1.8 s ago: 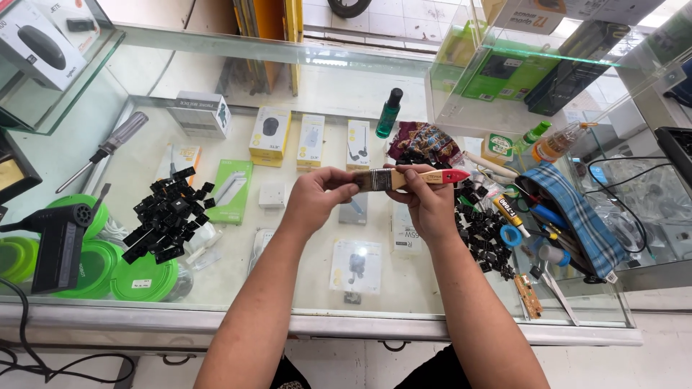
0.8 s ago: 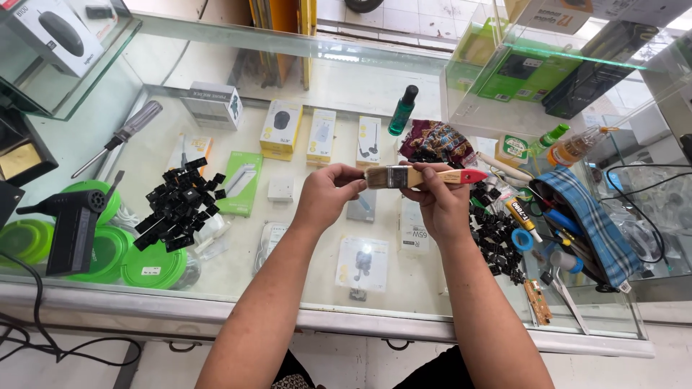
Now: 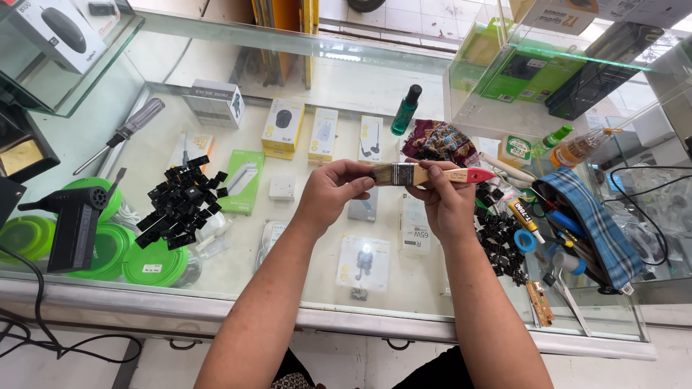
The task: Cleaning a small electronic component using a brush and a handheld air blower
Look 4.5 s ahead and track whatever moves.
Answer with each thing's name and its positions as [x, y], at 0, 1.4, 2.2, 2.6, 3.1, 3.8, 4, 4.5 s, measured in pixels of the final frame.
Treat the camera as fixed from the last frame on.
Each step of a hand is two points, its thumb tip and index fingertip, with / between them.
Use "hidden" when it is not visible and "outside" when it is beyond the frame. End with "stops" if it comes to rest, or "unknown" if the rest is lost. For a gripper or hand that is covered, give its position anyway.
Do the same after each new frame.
right hand: [435, 168]/[424, 164] [430, 169]/[421, 165] [430, 171]/[420, 167] [425, 170]/[416, 166] [420, 168]/[412, 166] [433, 165]/[424, 163] stops

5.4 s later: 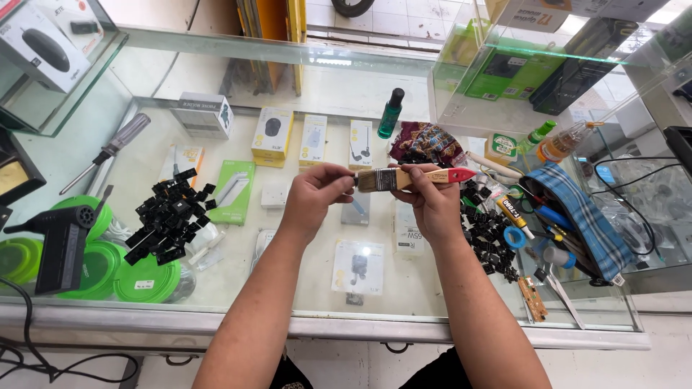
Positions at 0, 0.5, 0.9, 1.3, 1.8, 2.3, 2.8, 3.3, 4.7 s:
wooden paintbrush with red tip: [415, 177] [418, 178] [414, 179] [418, 178] [413, 179] [415, 180] [415, 181] [411, 185] [466, 167]
small black keycap: [355, 179] [355, 186] [354, 183] [355, 181] [354, 179] [351, 186] [284, 221] hidden hidden
left hand: [352, 179]/[352, 174] [355, 189]/[355, 183] [357, 184]/[357, 178] [353, 182]/[352, 178] [355, 182]/[353, 178] [348, 186]/[348, 182] [283, 224]/[279, 214] [132, 213]/[129, 212] [394, 200]/[396, 190]
right hand: [415, 170]/[406, 167] [419, 170]/[408, 167] [415, 171]/[405, 168] [417, 171]/[407, 167] [414, 170]/[404, 167] [417, 172]/[406, 168] [406, 172]/[401, 169] [399, 178]/[395, 176] [469, 157]/[466, 152]

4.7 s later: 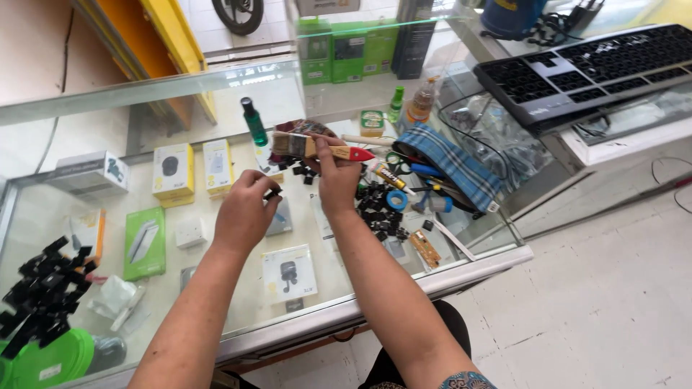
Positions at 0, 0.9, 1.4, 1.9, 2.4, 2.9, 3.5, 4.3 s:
wooden paintbrush with red tip: [321, 149] [286, 166] [279, 171] [281, 170] [284, 172] [284, 169] [289, 166] [297, 163]
small black keycap: [272, 193] [243, 187] [229, 177] [229, 178] [228, 177] [232, 180] [236, 190] [245, 192]
left hand: [277, 199]/[274, 190] [239, 190]/[241, 178] [227, 183]/[227, 172] [222, 180]/[224, 171] [220, 180]/[223, 169] [230, 183]/[234, 174] [236, 191]/[240, 182] [243, 195]/[248, 184]
right hand: [320, 140]/[317, 136] [276, 157]/[272, 157] [270, 163]/[265, 163] [273, 162]/[269, 164] [277, 164]/[274, 166] [277, 159]/[273, 163] [279, 163]/[278, 161] [286, 160]/[283, 156]

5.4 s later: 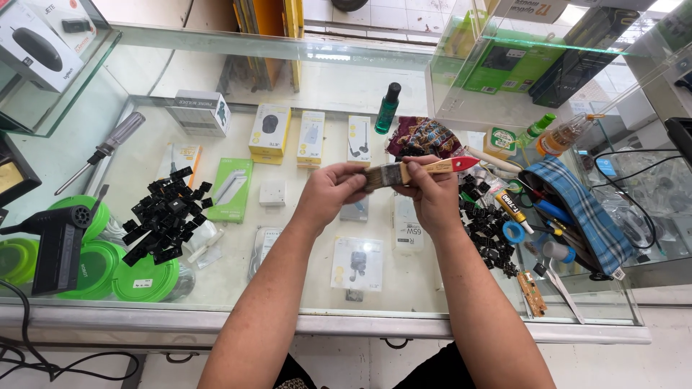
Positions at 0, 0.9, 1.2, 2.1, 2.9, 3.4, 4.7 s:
small black keycap: [363, 176] [372, 186] [348, 159] [366, 172] [362, 175] [359, 172] [366, 169]
left hand: [363, 177]/[366, 167] [375, 190]/[374, 176] [356, 169]/[354, 158] [365, 177]/[365, 160] [363, 174]/[360, 162] [358, 171]/[353, 161] [367, 175]/[363, 163]

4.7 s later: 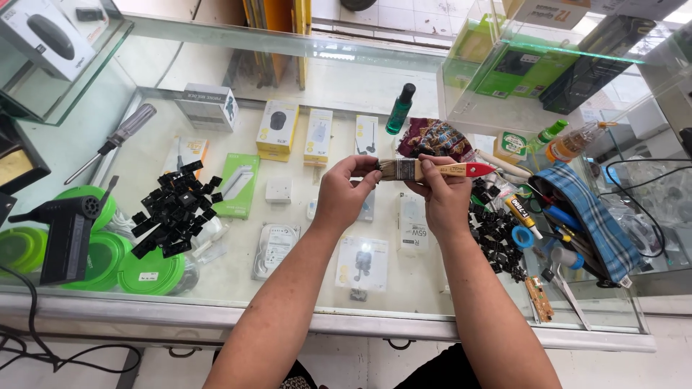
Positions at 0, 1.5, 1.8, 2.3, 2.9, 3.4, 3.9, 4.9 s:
left hand: [379, 174]/[376, 162] [380, 176]/[382, 166] [372, 171]/[369, 165] [377, 168]/[377, 162] [374, 174]/[373, 170] [381, 172]/[379, 161] [383, 179]/[387, 170] [365, 164]/[368, 140]
right hand: [428, 161]/[424, 157] [420, 165]/[417, 160] [426, 162]/[423, 156] [434, 161]/[429, 157] [439, 163]/[432, 158] [436, 158]/[429, 157] [445, 160]/[438, 157] [430, 161]/[425, 158]

